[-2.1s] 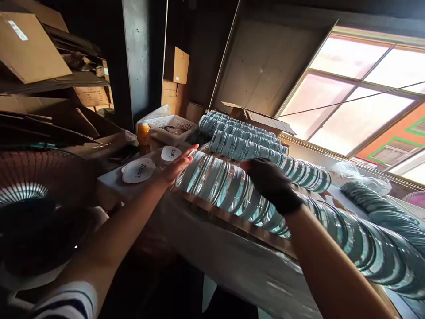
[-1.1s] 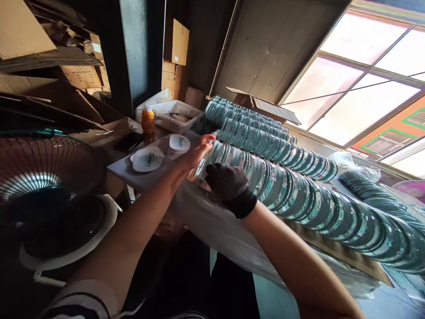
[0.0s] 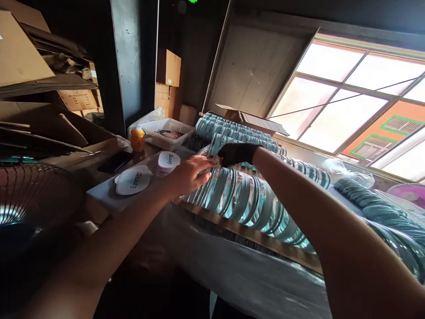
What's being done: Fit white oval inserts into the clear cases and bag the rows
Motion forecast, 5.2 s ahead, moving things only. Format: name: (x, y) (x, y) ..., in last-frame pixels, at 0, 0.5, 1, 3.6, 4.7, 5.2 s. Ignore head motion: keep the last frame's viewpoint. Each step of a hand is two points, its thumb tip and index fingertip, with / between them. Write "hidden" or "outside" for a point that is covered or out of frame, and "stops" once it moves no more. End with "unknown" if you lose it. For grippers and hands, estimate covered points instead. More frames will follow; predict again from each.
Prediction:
left hand: (209, 173)/(218, 167) (212, 171)/(215, 167) (211, 170)/(214, 165) (267, 201)/(266, 180) (274, 210)/(279, 190) unknown
right hand: (224, 166)/(224, 166) (222, 178)/(224, 178) (208, 220)/(205, 220) (268, 185)/(262, 181) unknown

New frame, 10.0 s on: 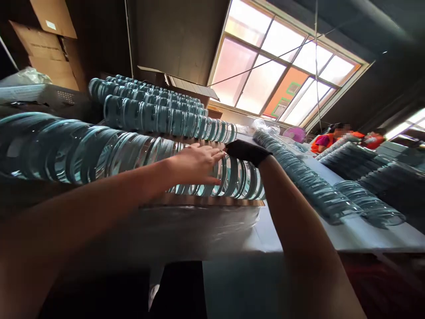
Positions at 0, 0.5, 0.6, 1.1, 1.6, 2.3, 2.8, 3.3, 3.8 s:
left hand: (219, 182)/(223, 152) (213, 183)/(220, 156) (214, 182)/(220, 155) (214, 181)/(221, 153) (234, 187)/(243, 158) (231, 186)/(240, 159) (250, 183)/(254, 155) (248, 187)/(252, 162) (248, 186)/(254, 161)
right hand: (221, 146)/(222, 149) (223, 149)/(223, 149) (224, 149)/(221, 150) (218, 210)/(210, 206) (242, 154)/(234, 155) (240, 206)/(236, 205) (264, 161)/(258, 159) (246, 160)/(247, 161) (267, 188)/(263, 189)

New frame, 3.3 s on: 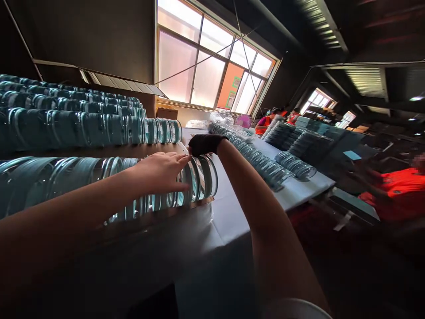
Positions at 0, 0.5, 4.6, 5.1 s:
right hand: (190, 156)/(192, 156) (208, 181)/(205, 183) unknown

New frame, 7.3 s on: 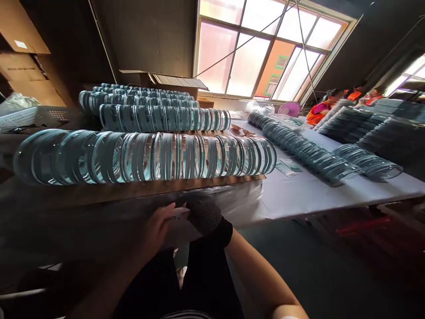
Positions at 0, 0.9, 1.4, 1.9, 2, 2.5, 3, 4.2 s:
stack of white oval inserts: (181, 223) (177, 250) (175, 234) (181, 234) (177, 235) (180, 204) (222, 163) (263, 118)
single white oval insert: hidden hidden hidden hidden hidden hidden (302, 199) (268, 163)
right hand: (185, 213)/(182, 207) (193, 235)/(183, 231) (192, 232)/(186, 223) (205, 233)/(186, 222) (205, 233)/(187, 222) (207, 221)/(210, 202) (319, 207)/(315, 212) (278, 161)/(275, 162)

